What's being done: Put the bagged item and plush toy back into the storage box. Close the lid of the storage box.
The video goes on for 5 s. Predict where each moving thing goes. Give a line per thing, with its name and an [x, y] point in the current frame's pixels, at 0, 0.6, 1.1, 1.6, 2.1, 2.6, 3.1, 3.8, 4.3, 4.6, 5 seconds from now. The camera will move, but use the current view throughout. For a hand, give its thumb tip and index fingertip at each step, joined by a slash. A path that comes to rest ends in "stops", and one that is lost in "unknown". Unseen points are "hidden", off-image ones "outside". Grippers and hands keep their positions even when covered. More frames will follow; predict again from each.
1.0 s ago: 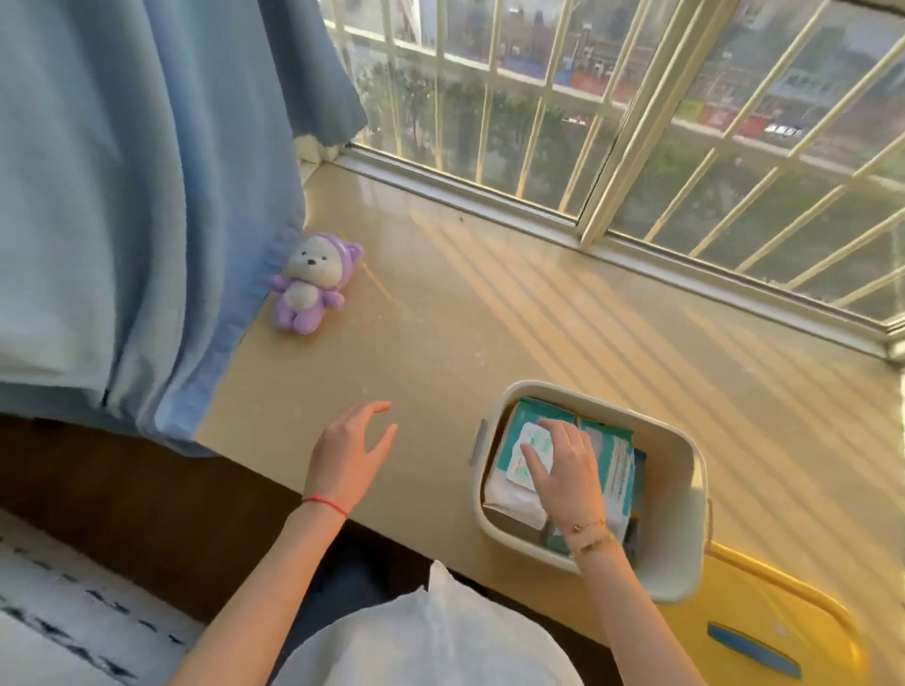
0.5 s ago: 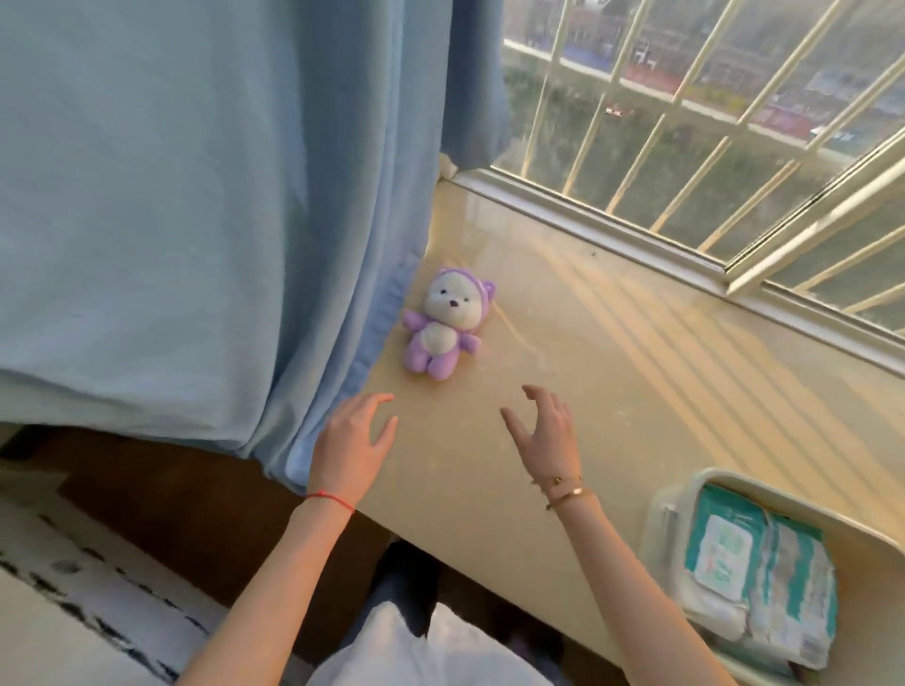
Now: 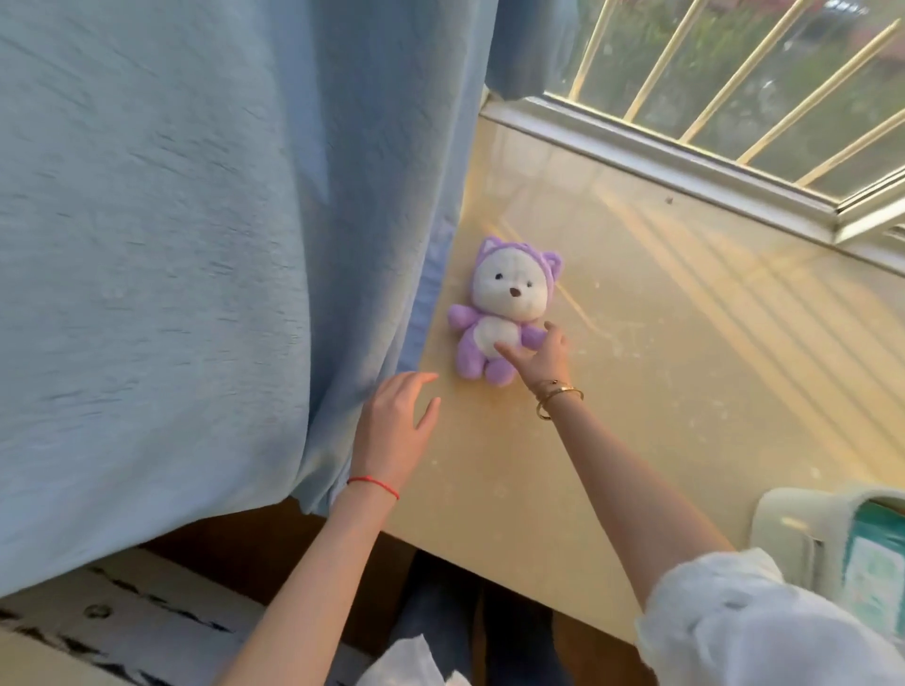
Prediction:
purple and white plush bear: [503, 314] [557, 370] outside outside outside outside outside outside outside hidden hidden
left hand: [434, 400]/[433, 378] [465, 445]/[468, 419] [758, 627]/[763, 591] outside outside outside outside outside outside outside outside/[875, 633]
right hand: [497, 348]/[542, 327] [552, 413]/[574, 389] outside outside outside outside outside outside outside outside outside

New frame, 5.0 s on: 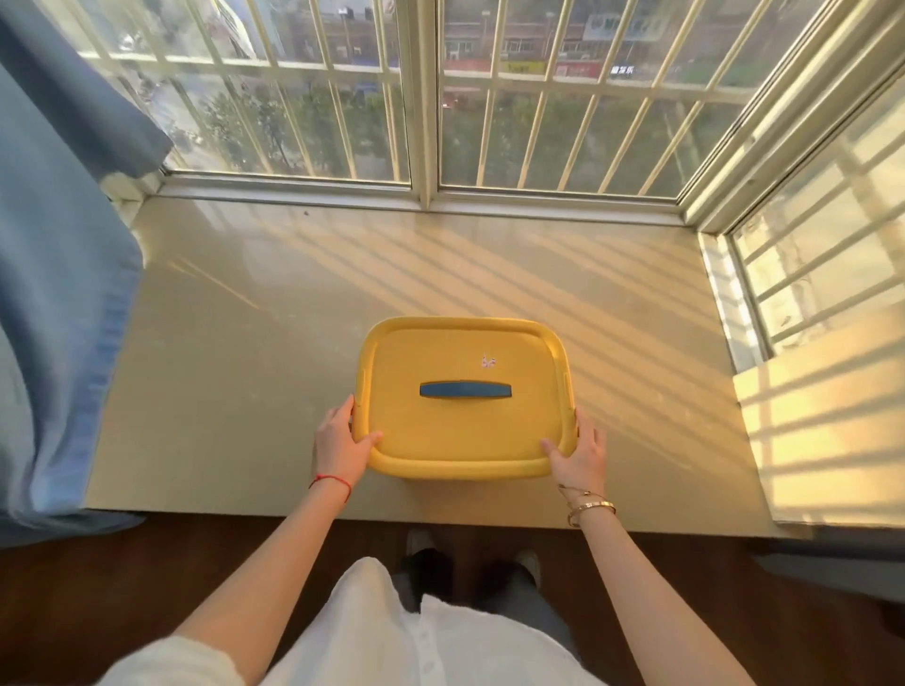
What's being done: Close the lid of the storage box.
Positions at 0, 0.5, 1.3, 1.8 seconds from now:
left hand: [381, 434]/[349, 397] [378, 402]/[362, 386] stops
right hand: [541, 442]/[575, 412] [559, 395]/[574, 402] [550, 399]/[562, 395] [550, 400]/[559, 394]

